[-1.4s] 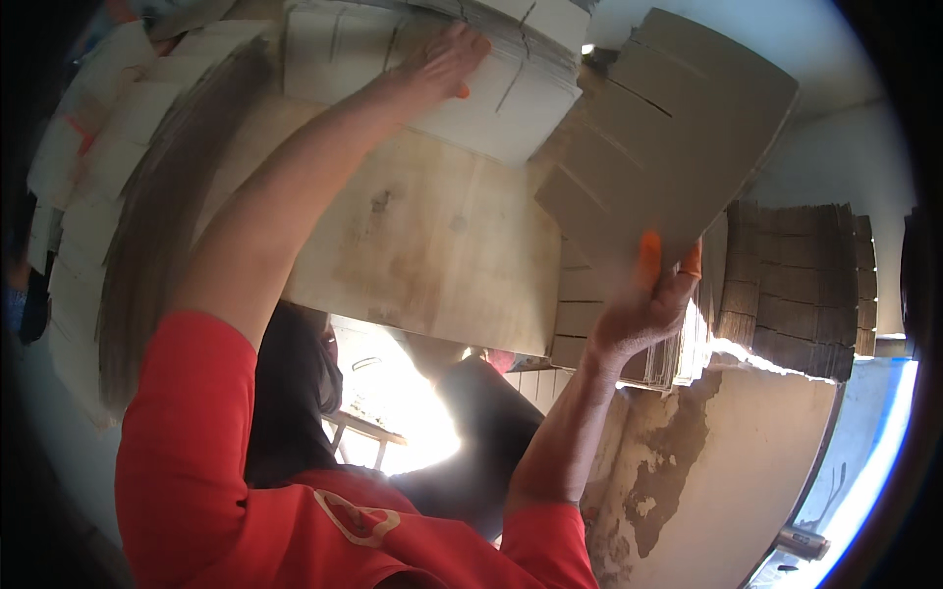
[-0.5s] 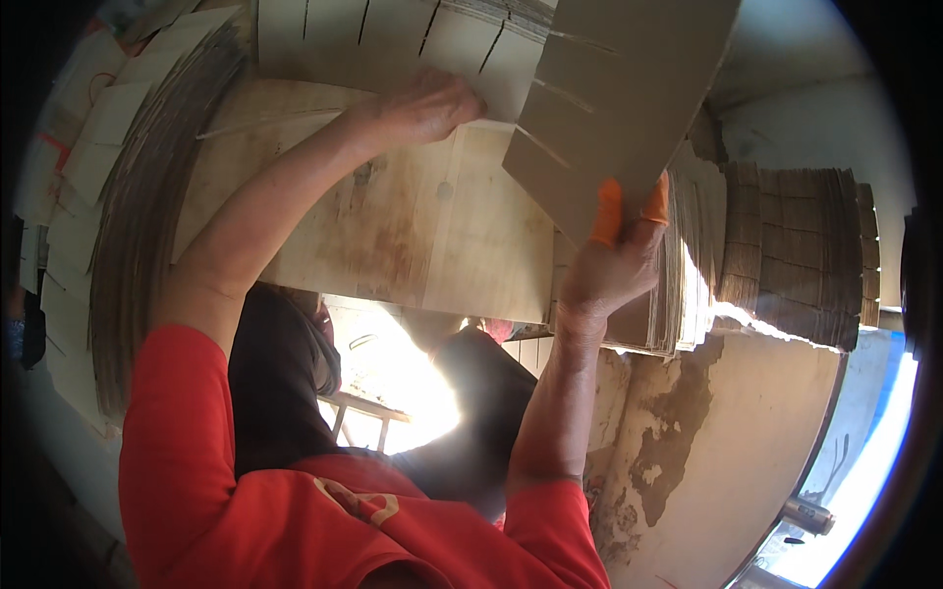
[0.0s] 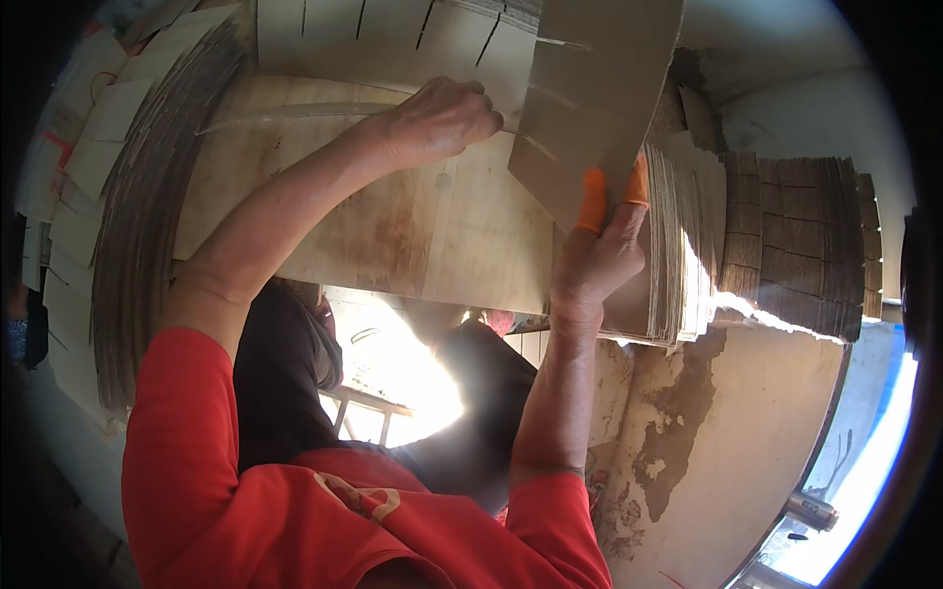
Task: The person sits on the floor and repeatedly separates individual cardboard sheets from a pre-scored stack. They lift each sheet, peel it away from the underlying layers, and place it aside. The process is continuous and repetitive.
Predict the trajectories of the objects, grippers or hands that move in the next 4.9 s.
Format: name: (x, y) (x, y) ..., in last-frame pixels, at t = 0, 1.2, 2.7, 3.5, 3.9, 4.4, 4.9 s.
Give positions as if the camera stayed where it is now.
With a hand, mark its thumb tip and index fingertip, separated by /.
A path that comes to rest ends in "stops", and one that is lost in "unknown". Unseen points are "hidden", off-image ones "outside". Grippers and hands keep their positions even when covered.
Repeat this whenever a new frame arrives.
short slotted cardboard divider: (594, 96) (582, 74) (586, 83) (536, 101) (541, 100) (562, 88) (555, 84)
long slotted cardboard strip: (351, 110) (438, 186) (436, 217) (414, 210) (413, 204) (432, 238) (419, 250)
long slotted cardboard strip: (395, 41) (396, 46) (377, 98) (380, 152) (408, 162) (430, 176) (415, 191)
long slotted cardboard strip: hidden hidden (388, 37) (388, 37) (379, 39) (398, 55) (384, 64)
left hand: (464, 125)/(471, 126) (442, 37)/(455, 7) (474, 99)/(485, 102) (481, 166)/(474, 162) (447, 53)/(454, 21) (449, 19)/(460, 6) (442, 66)/(450, 59)
right hand: (599, 184)/(643, 154) (570, 190)/(586, 173) (581, 203)/(610, 174) (530, 195)/(567, 155) (533, 192)/(566, 167) (556, 196)/(589, 166) (550, 200)/(594, 161)

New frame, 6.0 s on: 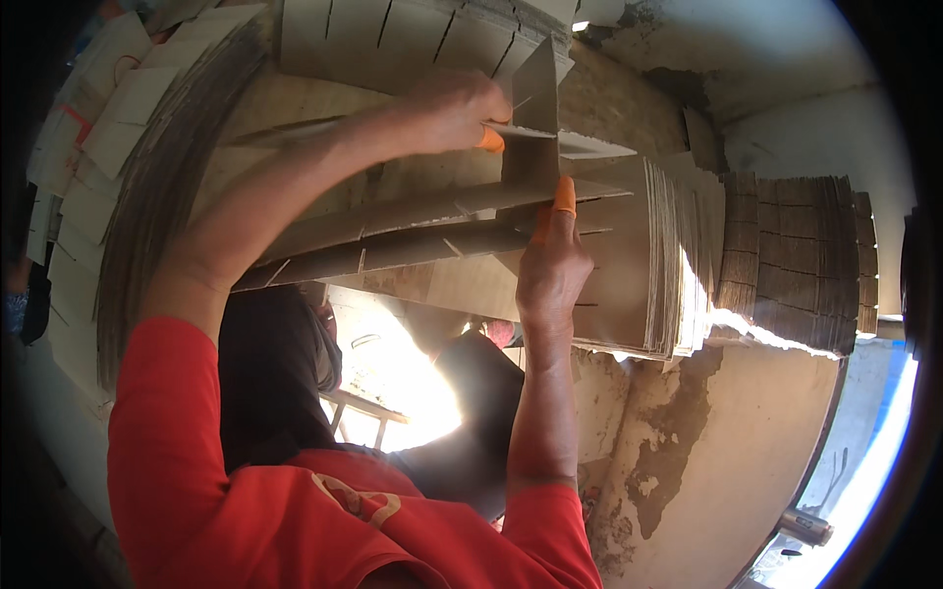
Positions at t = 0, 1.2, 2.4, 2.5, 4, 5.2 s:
short slotted cardboard divider: (533, 150) (551, 136) (542, 155) (540, 156) (524, 173) (520, 180)
long slotted cardboard strip: (424, 246) (434, 238) (427, 263) (427, 264) (413, 259) (400, 268)
long slotted cardboard strip: (424, 211) (438, 173) (430, 219) (430, 220) (413, 224) (394, 250)
long slotted cardboard strip: (413, 130) (443, 110) (436, 155) (436, 156) (413, 173) (398, 199)
long slotted cardboard strip: (410, 44) (429, 70) (428, 112) (428, 113) (415, 124) (398, 135)
left hand: (499, 140)/(479, 126) (472, 33)/(488, 24) (486, 100)/(488, 91) (485, 103)/(488, 93) (444, 107)/(466, 92) (466, 108)/(460, 93)
right hand: (545, 226)/(576, 178) (563, 214)/(590, 178) (561, 245)/(575, 192) (561, 246)/(575, 192) (554, 245)/(568, 184) (550, 243)/(545, 217)

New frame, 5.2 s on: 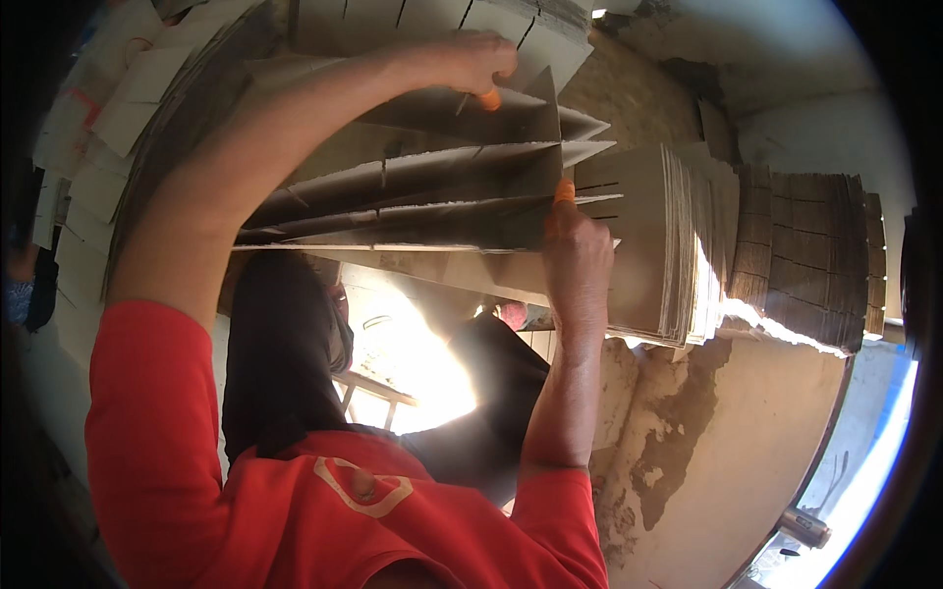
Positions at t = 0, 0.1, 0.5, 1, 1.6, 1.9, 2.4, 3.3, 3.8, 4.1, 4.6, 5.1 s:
short slotted cardboard divider: (545, 162) (560, 176) (545, 299) stops
long slotted cardboard strip: (424, 243) (435, 248) (431, 248) (431, 248) (431, 233) (432, 239) (432, 237) (433, 231) (421, 240) (402, 229) stops
long slotted cardboard strip: (424, 221) (438, 216) (370, 180) stops
long slotted cardboard strip: (427, 172) (440, 175) (431, 170) (332, 156) stops
long slotted cardboard strip: (427, 112) (451, 121) (392, 107) (392, 107) (392, 107) (392, 107) (392, 107) (392, 107) (392, 107) (392, 107) (387, 99) (386, 96)
short slotted cardboard divider: (634, 247) (634, 247) (634, 247) (646, 257) (664, 209) (588, 188) (572, 167) (513, 167) (508, 164) (506, 163) (506, 165) (486, 164)
left hand: (491, 91)/(486, 76) (477, 104)/(469, 78) (363, 124)/(364, 111) (375, 118)/(394, 78) (379, 217)/(383, 200) (398, 234)/(412, 206) (421, 220)/(421, 211) (432, 209)/(430, 201) (436, 214)/(430, 205) (445, 66)/(443, 49) (414, 73)/(419, 63) (412, 74)/(415, 64)
right hand: (572, 225)/(568, 200) (586, 227)/(580, 220) (624, 240)/(623, 241) (665, 298)/(678, 290) (716, 285)/(741, 245) (653, 254)/(678, 210) (642, 237)/(669, 194) (553, 212)/(574, 160) (546, 231)/(571, 169) (546, 236)/(563, 169) (543, 242)/(566, 175) (512, 255)/(527, 194)

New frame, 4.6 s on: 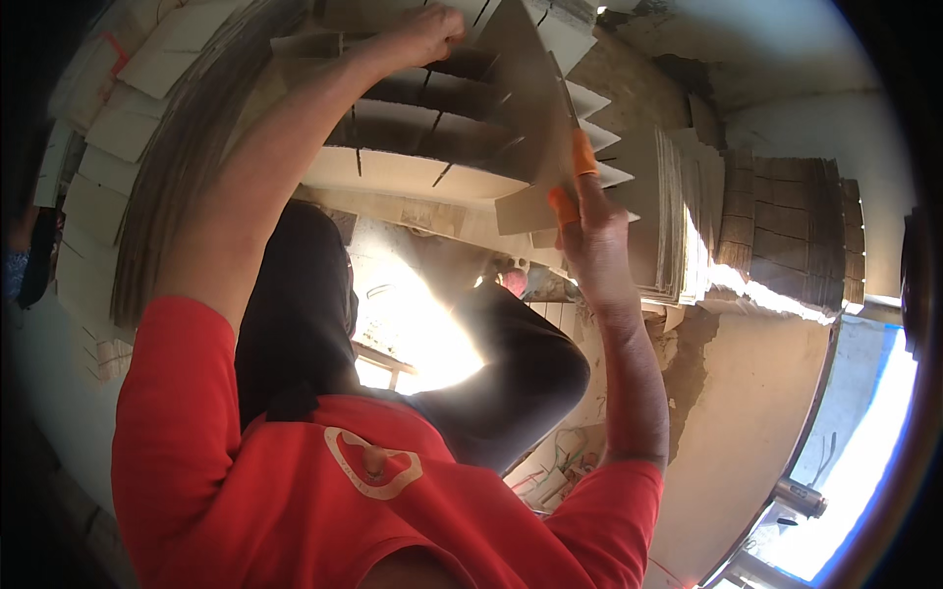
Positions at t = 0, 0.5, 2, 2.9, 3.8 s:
long slotted cardboard strip: (427, 62) (424, 60) (372, 46) stops
short slotted cardboard divider: (533, 118) (510, 122) (502, 222) stops
short slotted cardboard divider: (642, 221) (642, 221) (543, 86) (490, 87) (442, 98)
left hand: (432, 49)/(438, 40) (432, 49)/(436, 41) (399, 165)/(406, 155) (397, 160)/(403, 158) (403, 153)/(417, 147)
right hand: (556, 191)/(578, 132) (526, 206)/(541, 152) (603, 149)/(644, 87) (559, 117)/(573, 53) (459, 163)/(459, 88)

